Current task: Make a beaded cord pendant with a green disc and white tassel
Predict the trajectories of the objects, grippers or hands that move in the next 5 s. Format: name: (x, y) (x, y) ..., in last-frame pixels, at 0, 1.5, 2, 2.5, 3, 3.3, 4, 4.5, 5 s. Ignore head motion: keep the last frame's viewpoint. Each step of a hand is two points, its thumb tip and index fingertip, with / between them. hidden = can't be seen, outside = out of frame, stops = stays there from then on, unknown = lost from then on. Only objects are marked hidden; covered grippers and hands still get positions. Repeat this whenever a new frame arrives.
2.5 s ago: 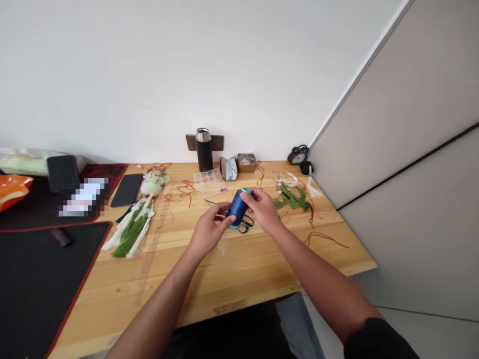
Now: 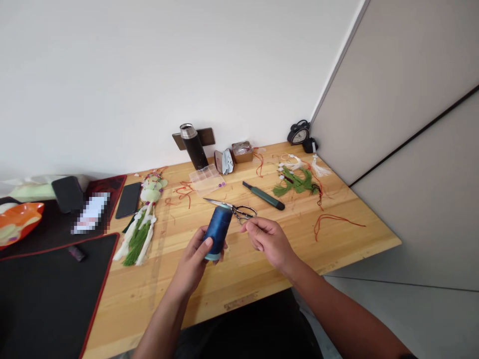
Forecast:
blue thread spool: (217, 232) (198, 214) (199, 211) (226, 234) (228, 245) (234, 246) (228, 254) (233, 248) (245, 224)
left hand: (212, 236)/(217, 233) (203, 222)/(189, 208) (205, 223)/(189, 209) (219, 241)/(220, 233) (215, 240)/(228, 243) (221, 244)/(224, 233) (225, 236)/(226, 240) (206, 231)/(209, 229) (220, 251)/(224, 252)
right hand: (246, 222)/(239, 232) (239, 241)/(236, 247) (231, 258)/(228, 258) (252, 231)/(239, 207) (235, 245)/(228, 222) (237, 248)/(232, 225) (234, 251)/(229, 233) (246, 239)/(238, 225) (263, 211)/(256, 209)

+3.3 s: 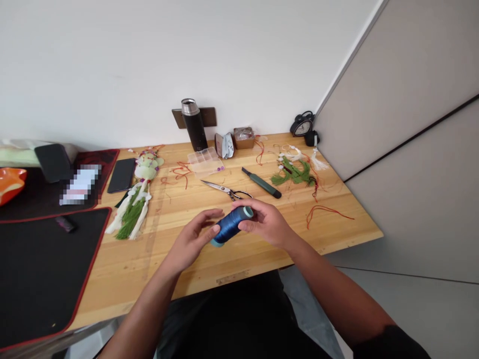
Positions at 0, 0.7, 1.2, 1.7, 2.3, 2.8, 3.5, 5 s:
blue thread spool: (231, 225) (225, 233) (230, 228) (243, 207) (243, 215) (254, 203) (256, 195) (235, 217)
left hand: (218, 223)/(221, 214) (222, 217)/(222, 221) (204, 210)/(206, 209) (215, 231)/(219, 232) (160, 224)/(164, 219) (154, 224)/(153, 218) (105, 226)/(102, 220) (210, 217)/(210, 223)
right hand: (235, 226)/(231, 206) (231, 230)/(226, 214) (244, 220)/(236, 207) (263, 194)/(254, 194) (252, 203)/(251, 198) (271, 189)/(262, 190) (262, 188)/(264, 179) (237, 222)/(229, 206)

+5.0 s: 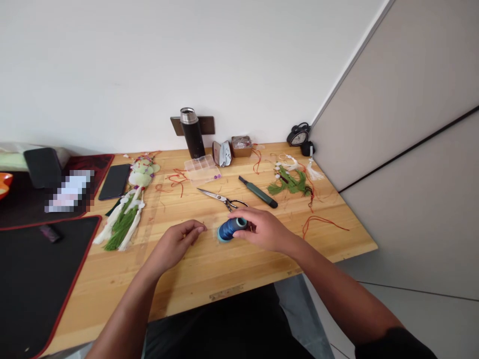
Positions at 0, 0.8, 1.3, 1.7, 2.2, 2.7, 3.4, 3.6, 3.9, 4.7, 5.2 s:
blue thread spool: (231, 229) (226, 234) (224, 232) (224, 233) (225, 228) (231, 187) (230, 171) stops
left hand: (205, 228)/(205, 234) (201, 233)/(203, 238) (202, 238)/(204, 244) (197, 239)/(199, 246) (193, 235)/(196, 242) (198, 198)/(200, 203) (213, 176)/(214, 183) (213, 177)/(214, 184) (214, 179)/(215, 186) (206, 187)/(208, 194) (203, 196)/(204, 204)
right hand: (234, 234)/(225, 217) (225, 246)/(216, 220) (211, 252)/(219, 216) (215, 247)/(221, 215) (217, 236)/(221, 216) (230, 189)/(231, 170) (232, 172)/(225, 156) (231, 171)/(224, 155) (222, 172)/(225, 154) (233, 169)/(224, 153) (228, 181)/(226, 167)

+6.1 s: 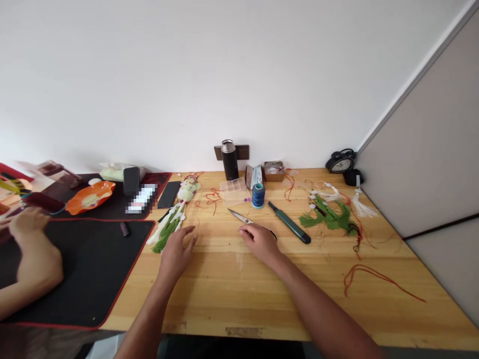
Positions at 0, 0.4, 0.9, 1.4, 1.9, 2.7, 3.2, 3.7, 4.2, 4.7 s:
black-handled metal scissors: (249, 222) (249, 222) (249, 222) (249, 222) (249, 222) (262, 233) (263, 232) (265, 233) stops
left hand: (196, 234)/(194, 228) (183, 217)/(162, 209) (219, 207)/(216, 198) (236, 236)/(236, 238) (229, 231)/(227, 237) (227, 234)/(227, 239) (228, 236)/(230, 241) stops
right hand: (242, 231)/(239, 233) (243, 232)/(239, 234) (242, 234)/(237, 235) (242, 233)/(237, 234) (244, 230)/(238, 229) (261, 240)/(258, 232) (261, 232)/(262, 232) (263, 230)/(265, 230) (262, 233)/(264, 231) (264, 236)/(264, 233)

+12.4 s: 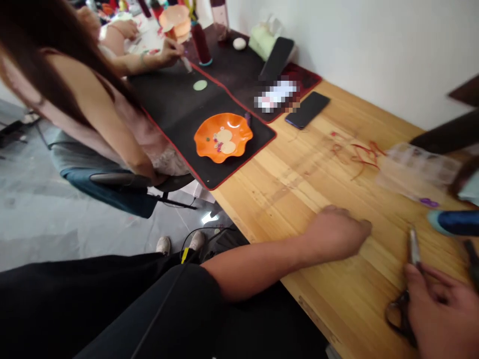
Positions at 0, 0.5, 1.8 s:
black-handled metal scissors: hidden (405, 269) (442, 279)
left hand: (360, 233)/(354, 233) (358, 227)/(349, 228) (351, 236)/(336, 237)

